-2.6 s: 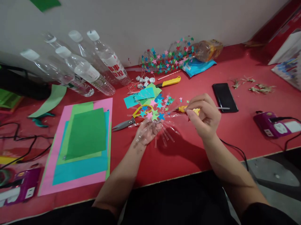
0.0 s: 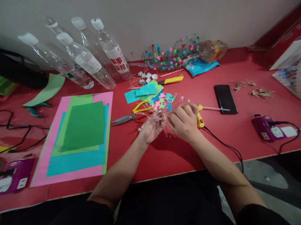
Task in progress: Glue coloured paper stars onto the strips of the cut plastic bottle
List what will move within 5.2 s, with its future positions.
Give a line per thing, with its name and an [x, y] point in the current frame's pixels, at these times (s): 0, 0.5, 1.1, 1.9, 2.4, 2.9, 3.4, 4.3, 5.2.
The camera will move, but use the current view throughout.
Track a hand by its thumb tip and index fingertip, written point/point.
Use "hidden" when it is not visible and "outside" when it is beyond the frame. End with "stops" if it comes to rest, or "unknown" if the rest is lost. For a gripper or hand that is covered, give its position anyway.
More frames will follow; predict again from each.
right hand: [169, 114]/[170, 120] [170, 116]/[169, 114] [167, 117]/[166, 112] [166, 120]/[162, 118] [167, 120]/[165, 122] [168, 121]/[165, 121] [168, 119]/[167, 120] [170, 119]/[168, 115] [173, 118]/[172, 121]

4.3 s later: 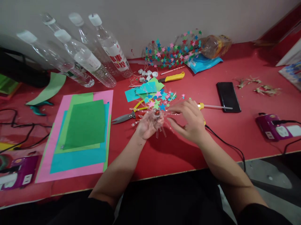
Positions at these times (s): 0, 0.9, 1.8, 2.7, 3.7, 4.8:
cut clear plastic bottle top with star-covered strips: [158, 113] [158, 114] [158, 115] [159, 115] [154, 123] [154, 123]
left hand: [153, 110]/[158, 112] [155, 111]/[159, 113] [155, 112]/[157, 113] [154, 111]/[157, 112] [141, 125]/[142, 124] [136, 121]/[135, 119]
right hand: [170, 118]/[167, 113] [173, 117]/[172, 120] [171, 121]/[169, 117] [173, 106]/[175, 99] [174, 105]/[175, 103] [168, 106]/[170, 106]

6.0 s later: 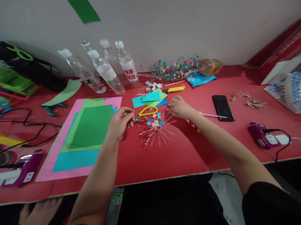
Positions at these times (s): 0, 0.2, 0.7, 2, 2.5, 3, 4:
yellow-handled scissors: [138, 117] [138, 117] [138, 117] [138, 117] [140, 116] [146, 107] [146, 107]
light green paper star: hidden hidden [177, 112] [128, 110] [141, 118] [132, 105] [165, 106]
left hand: [135, 113]/[134, 113] [140, 110]/[139, 109] [179, 111]/[178, 118] [129, 113]/[127, 113] [143, 119]/[140, 120] [134, 107]/[133, 108] [165, 107]/[165, 111]
right hand: [170, 111]/[172, 113] [171, 106]/[173, 109] [177, 116]/[174, 117] [183, 125]/[182, 128] [179, 121]/[179, 124] [195, 121]/[201, 123] [189, 116]/[184, 118]

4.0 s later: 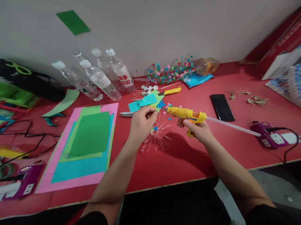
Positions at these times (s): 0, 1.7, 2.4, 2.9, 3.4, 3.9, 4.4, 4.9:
cut clear plastic bottle top with star-covered strips: [156, 132] [156, 132] [156, 132] [156, 132] [156, 132] [156, 132] [151, 131] [150, 129]
yellow hot glue gun: [188, 116] hidden [192, 116] [185, 124] [185, 123] stops
light green paper star: [158, 111] [158, 111] [148, 111] [155, 122] [157, 128] [160, 132] [157, 139] [155, 139]
left hand: [157, 112]/[158, 116] [156, 113]/[159, 116] [147, 113]/[148, 115] [155, 124]/[155, 127] [157, 130]/[157, 133] [147, 138]/[149, 137] [152, 137]/[154, 135] [152, 139]/[155, 136]

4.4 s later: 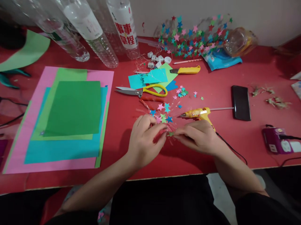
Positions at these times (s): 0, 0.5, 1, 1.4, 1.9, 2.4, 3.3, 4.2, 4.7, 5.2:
cut clear plastic bottle top with star-covered strips: [163, 122] [162, 120] [159, 117] [159, 116] [159, 115] [162, 117] [164, 119] [167, 114] stops
light green paper star: [171, 134] [168, 132] [167, 133] [168, 132] [170, 129] [170, 130] [166, 130] [166, 125] [168, 128] [170, 129]
left hand: [164, 130]/[167, 127] [163, 131]/[168, 129] [161, 133]/[168, 130] [162, 133]/[168, 130] [165, 136]/[170, 129] [166, 132]/[170, 130] [163, 128]/[163, 131] [162, 125]/[162, 130] [163, 127]/[167, 128] [166, 127]/[166, 128]
right hand: [176, 135]/[175, 136] [173, 135]/[174, 136] [174, 136]/[171, 135] [174, 136]/[172, 135] [174, 133]/[172, 132] [173, 134]/[173, 133] [178, 125]/[176, 125] [182, 123]/[178, 122] [171, 127]/[168, 124] [171, 128]/[169, 127]

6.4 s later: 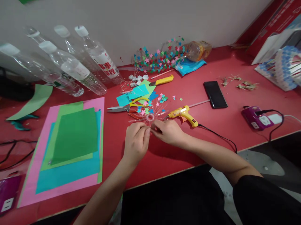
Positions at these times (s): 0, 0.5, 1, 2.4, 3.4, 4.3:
light green paper star: [150, 128] [149, 126] [146, 122] [146, 122] hidden hidden
left hand: [148, 130]/[151, 130] [142, 126]/[145, 124] [136, 125]/[139, 126] [122, 112]/[132, 116] [160, 110]/[160, 111] [157, 111]/[156, 112]
right hand: [150, 130]/[154, 130] [152, 126]/[152, 124] [163, 112]/[160, 111] [165, 110]/[163, 110] [164, 105]/[164, 108] [172, 103]/[174, 110]

